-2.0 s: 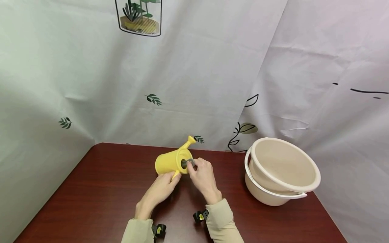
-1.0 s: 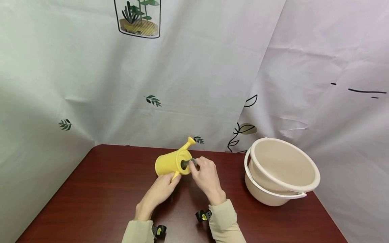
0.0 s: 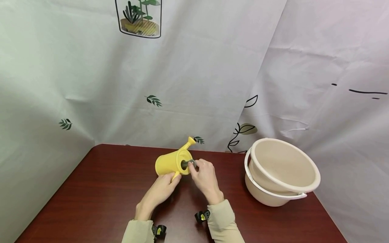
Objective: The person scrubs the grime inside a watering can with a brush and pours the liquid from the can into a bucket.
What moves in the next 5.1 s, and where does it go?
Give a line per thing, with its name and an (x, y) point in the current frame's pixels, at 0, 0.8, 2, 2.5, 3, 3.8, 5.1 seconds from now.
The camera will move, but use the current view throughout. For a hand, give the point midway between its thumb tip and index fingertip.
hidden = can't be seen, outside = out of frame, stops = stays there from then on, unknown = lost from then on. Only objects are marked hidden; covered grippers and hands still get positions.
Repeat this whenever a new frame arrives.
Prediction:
right hand: (188, 169) (187, 171) (189, 161) (188, 164) (186, 166) stops

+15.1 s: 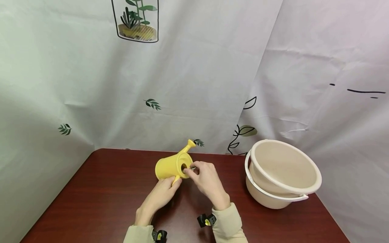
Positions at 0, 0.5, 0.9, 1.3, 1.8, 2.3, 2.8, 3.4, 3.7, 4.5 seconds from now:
right hand: (183, 172) (186, 170) (181, 172) (180, 173) (182, 171) (187, 168) (188, 166) (192, 164) (194, 164) (197, 162)

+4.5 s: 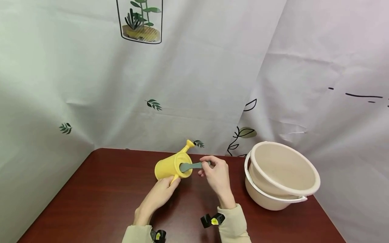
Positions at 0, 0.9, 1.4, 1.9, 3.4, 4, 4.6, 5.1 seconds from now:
gray-green scrub brush: (187, 167) (190, 166) (192, 166) (195, 165) (202, 164) (211, 158) (217, 157) (214, 161)
right hand: (198, 163) (201, 162) (204, 161) (207, 161) (212, 160) (221, 156) (224, 154) (215, 160)

